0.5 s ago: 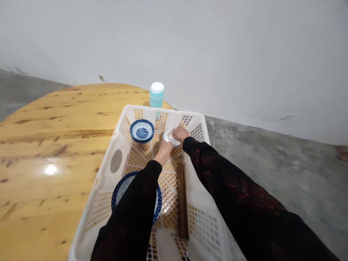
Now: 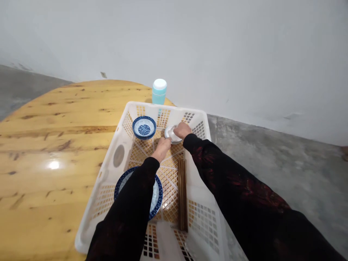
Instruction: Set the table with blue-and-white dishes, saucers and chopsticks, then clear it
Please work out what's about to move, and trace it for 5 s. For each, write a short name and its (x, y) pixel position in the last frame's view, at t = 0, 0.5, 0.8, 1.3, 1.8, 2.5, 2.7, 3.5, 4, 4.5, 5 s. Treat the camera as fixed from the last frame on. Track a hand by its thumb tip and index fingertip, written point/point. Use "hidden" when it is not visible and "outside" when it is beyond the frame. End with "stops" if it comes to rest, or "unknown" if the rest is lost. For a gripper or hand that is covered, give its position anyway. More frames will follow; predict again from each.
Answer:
left hand: (172, 139)/(171, 140) (157, 137)/(161, 138) (122, 175)/(133, 171) (90, 260)/(103, 234) (115, 219)/(117, 203) (116, 215)/(114, 204) (116, 216)/(113, 204) (118, 217)/(114, 202) (119, 217)/(114, 203) (119, 217)/(116, 202) (120, 216)/(118, 201)

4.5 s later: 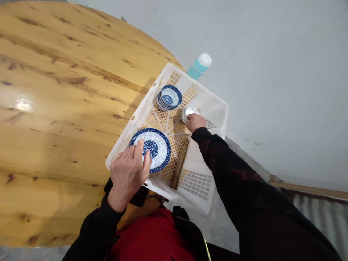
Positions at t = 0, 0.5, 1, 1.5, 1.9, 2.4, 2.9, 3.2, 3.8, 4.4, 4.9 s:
left hand: (146, 152)/(145, 140) (146, 152)/(146, 140) (146, 152)/(146, 142) (148, 153)/(145, 141) (147, 153)/(144, 142) (147, 153)/(145, 141) (147, 153)/(145, 141) (147, 152)/(145, 141) (146, 152)/(144, 142) (145, 152)/(144, 142) (138, 147)/(141, 139)
right hand: (188, 121)/(187, 121) (183, 117)/(187, 117) (183, 116)/(187, 115) (190, 118)/(194, 116) (188, 119)/(191, 117) (185, 120)/(187, 119) unknown

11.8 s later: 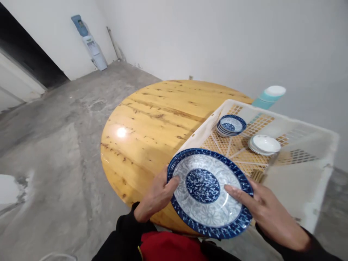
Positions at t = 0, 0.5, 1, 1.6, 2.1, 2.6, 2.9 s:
stack of blue-and-white plates: (207, 190) (121, 237) (72, 235) (98, 171) (112, 152) (123, 136) (128, 125)
left hand: (178, 176)/(182, 169) (113, 218)/(120, 212) (71, 221)/(81, 214) (94, 165)/(102, 164) (111, 145)/(116, 146) (126, 130)/(131, 130) (132, 120)/(136, 122)
right hand: (224, 185)/(217, 173) (142, 223)/(147, 212) (97, 221)/(101, 215) (115, 172)/(118, 172) (125, 158)/(128, 159) (131, 145)/(133, 148) (134, 133)/(136, 136)

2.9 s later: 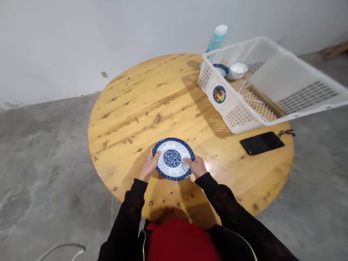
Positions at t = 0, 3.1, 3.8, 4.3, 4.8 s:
stack of blue-and-white plates: (173, 159) (163, 118) stops
right hand: (184, 158)/(184, 158) (220, 180)/(216, 176) (215, 180)/(212, 176) (222, 180)/(219, 178) (247, 193)/(242, 192)

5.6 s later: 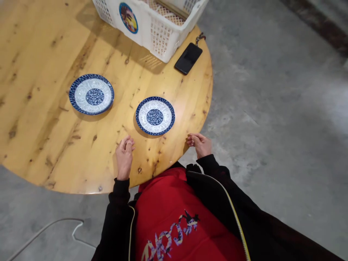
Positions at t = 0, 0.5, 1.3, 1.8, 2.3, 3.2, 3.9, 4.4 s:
left hand: (130, 141)/(132, 137) (153, 165)/(152, 161) (179, 202)/(174, 192) (131, 225)/(129, 208) (101, 240)/(105, 219) (94, 194)/(97, 185) (93, 176)/(97, 169) (90, 172)/(94, 166)
right hand: (191, 135)/(190, 136) (204, 154)/(201, 153) (211, 178)/(205, 173) (173, 189)/(170, 184) (149, 202)/(148, 198) (162, 132)/(163, 136) (160, 129)/(160, 129) (160, 130)/(160, 128)

